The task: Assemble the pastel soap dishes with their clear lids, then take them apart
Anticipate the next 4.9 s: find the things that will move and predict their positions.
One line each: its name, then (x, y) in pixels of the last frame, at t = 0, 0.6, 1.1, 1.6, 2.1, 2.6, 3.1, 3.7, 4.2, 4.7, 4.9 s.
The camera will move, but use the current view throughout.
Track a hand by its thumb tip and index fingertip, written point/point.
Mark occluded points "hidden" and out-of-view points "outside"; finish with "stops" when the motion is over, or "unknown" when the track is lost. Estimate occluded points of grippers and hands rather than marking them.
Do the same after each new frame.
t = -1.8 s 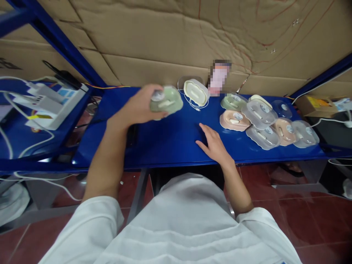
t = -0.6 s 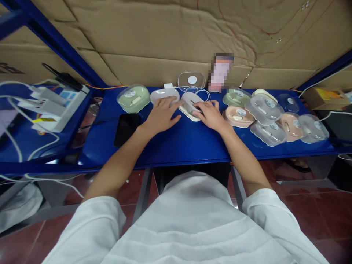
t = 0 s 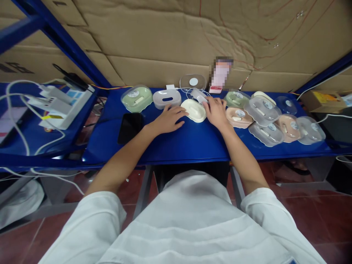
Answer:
lilac slotted soap dish insert: (167, 98) (167, 98) (174, 101) (190, 130) (186, 135) (183, 130) (185, 136) (190, 140) stops
cream soap dish base: (194, 111) (187, 136) (187, 137) (187, 137) hidden hidden hidden hidden hidden hidden hidden
clear lid with sticker: (193, 82) (193, 82) (193, 82) (193, 82) (193, 82) (191, 83) (207, 128) (198, 130) (189, 138) stops
left hand: (183, 122)/(188, 117) (188, 144)/(194, 139) (173, 111)/(175, 107) (188, 143)/(190, 140) (182, 149)/(185, 145) (178, 144)/(179, 137) (179, 146)/(181, 142) (183, 150)/(184, 140) stops
right hand: (204, 101)/(203, 100) (203, 111)/(201, 106) (193, 113)/(191, 100) (196, 141)/(191, 137) (196, 143)/(192, 138) (190, 77)/(196, 76) (212, 133)/(212, 128) (212, 141)/(205, 128) (201, 154)/(192, 143) (198, 156)/(192, 144) (198, 156)/(199, 137)

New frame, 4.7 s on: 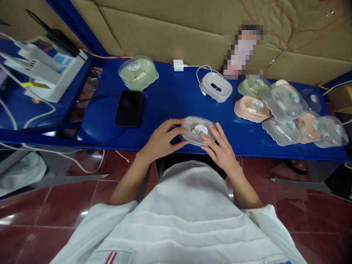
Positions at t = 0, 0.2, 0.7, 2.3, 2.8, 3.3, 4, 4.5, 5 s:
lilac slotted soap dish insert: (197, 131) (198, 130) (176, 86) (175, 72) stops
clear lid with sticker: (199, 129) (199, 128) (177, 83) (175, 68) stops
lilac slotted soap dish insert: (216, 87) (216, 87) (216, 87) (195, 76) (200, 113) (198, 107) (192, 101) stops
cream soap dish base: (281, 83) (281, 83) (281, 83) (281, 83) (283, 84) (284, 71) (223, 118) stops
clear lid with sticker: (311, 100) (311, 100) (311, 100) (311, 100) (311, 100) (311, 100) (311, 100) (308, 99) (290, 84)
lilac soap dish: (285, 102) (285, 102) (285, 102) (228, 91) (219, 87) stops
left hand: (187, 142)/(188, 132) (187, 140)/(188, 131) (171, 95)/(168, 87) (188, 93)/(189, 88) (197, 123)/(196, 122) (195, 117)/(193, 116) (191, 110)/(189, 111) stops
right hand: (203, 148)/(199, 135) (204, 147)/(209, 128) (206, 143)/(201, 133) (222, 103)/(226, 82) (283, 71)/(283, 73) (273, 64)/(279, 68) (234, 106)/(230, 100) (295, 96)/(313, 97) (297, 76)/(297, 77)

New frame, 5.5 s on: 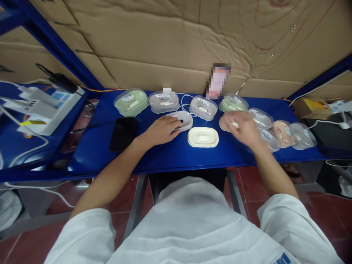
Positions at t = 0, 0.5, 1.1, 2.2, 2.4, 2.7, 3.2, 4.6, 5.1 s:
lilac slotted soap dish insert: (164, 102) (164, 102) (164, 102) (164, 102) (164, 102) (164, 102) (164, 102) (169, 103) (172, 110)
clear lid with sticker: (164, 99) (164, 99) (164, 99) (164, 99) (164, 99) (164, 99) (164, 99) (169, 100) (172, 108)
lilac slotted soap dish insert: (181, 121) (200, 131) (204, 135) (202, 133) (197, 134) (196, 132) (194, 132) (191, 134) (191, 134)
clear lid with sticker: hidden hidden hidden hidden hidden (254, 118) (239, 101) (190, 130) (190, 130)
left hand: (180, 129)/(180, 129) (196, 145)/(200, 139) (194, 144)/(198, 140) (193, 145)/(195, 140) (191, 142)/(189, 138) (188, 140)/(188, 136) (187, 140)/(187, 135) (170, 110)/(170, 94) (172, 108)/(171, 102)
right hand: (226, 122)/(222, 118) (210, 146)/(208, 132) (211, 147)/(214, 133) (210, 146)/(208, 134) (217, 142)/(215, 130) (247, 121)/(247, 111) (235, 102)/(240, 93) (203, 109)/(206, 97) (204, 110)/(204, 102)

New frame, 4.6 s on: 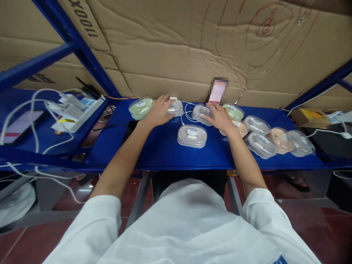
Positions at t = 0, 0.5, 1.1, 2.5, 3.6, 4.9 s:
green soap dish: (140, 109) (140, 109) (140, 109) (148, 106) (161, 107) (180, 103)
lilac slotted soap dish insert: (174, 109) (177, 115) (176, 115) (182, 113) stops
green soap dish: (234, 112) (234, 112) (234, 112) (229, 109) (227, 110) (212, 109)
peach soap dish: (239, 129) (239, 129) (239, 129) (239, 129) (239, 129) (226, 131)
left hand: (175, 115)/(175, 102) (176, 113)/(176, 109) (181, 124)/(182, 120) (155, 110)/(146, 100) (167, 116)/(161, 109) (188, 124)/(189, 120)
right hand: (203, 115)/(206, 105) (205, 116)/(205, 109) (201, 124)/(199, 118) (226, 114)/(230, 106) (223, 114)/(226, 112) (225, 121)/(225, 117)

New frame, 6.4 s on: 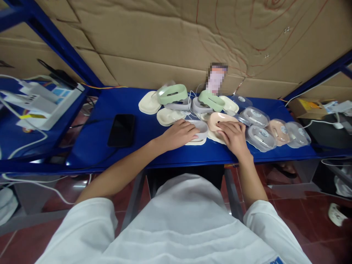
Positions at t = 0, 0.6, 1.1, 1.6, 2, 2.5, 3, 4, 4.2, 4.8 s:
lilac soap dish: (261, 138) (256, 135) (254, 131) (193, 111) (190, 111) (185, 110) (198, 101) (203, 93) stops
lilac soap dish: (254, 117) (254, 117) (254, 117) (254, 117) (254, 117) (254, 117) (254, 117) (253, 118) (248, 119) (246, 117)
left hand: (197, 136)/(196, 133) (197, 143)/(195, 143) (200, 142)/(205, 136) (190, 125)/(181, 93) (191, 125)/(181, 94) (190, 124)/(179, 92) (192, 121)/(184, 95) (190, 124)/(195, 119) (190, 124)/(195, 120) (190, 126)/(195, 123)
right hand: (220, 132)/(214, 125) (252, 136)/(259, 126) (251, 137)/(262, 124) (196, 116)/(191, 98) (208, 108)/(213, 94) (192, 121)/(187, 115) (205, 108)/(204, 103) (249, 115)/(251, 108) (250, 111)/(249, 105) (243, 122)/(245, 117)

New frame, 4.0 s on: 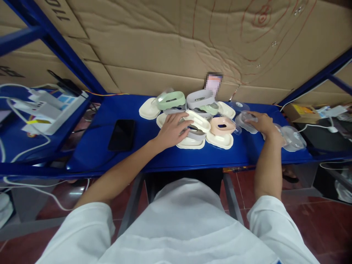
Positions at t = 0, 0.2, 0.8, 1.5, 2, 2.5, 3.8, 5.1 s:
lilac soap dish: (249, 122) (244, 123) (241, 121) (240, 119) (240, 104) (222, 105) stops
peach soap dish: (281, 136) (281, 136) (281, 136) (281, 136) (281, 136) (281, 136) (165, 99) (175, 75)
left hand: (188, 128)/(193, 123) (187, 128)/(192, 124) (188, 130)/(192, 127) (188, 130)/(192, 127) (188, 130)/(192, 127) (187, 130)/(192, 127) (166, 106)/(155, 83) (154, 95)/(143, 84)
right hand: (245, 119)/(246, 113) (246, 115)/(245, 110) (239, 125)/(241, 121) (239, 118)/(241, 118) (240, 110)/(240, 110) (256, 117)/(256, 110) (178, 95)/(171, 88) (181, 80)/(180, 86)

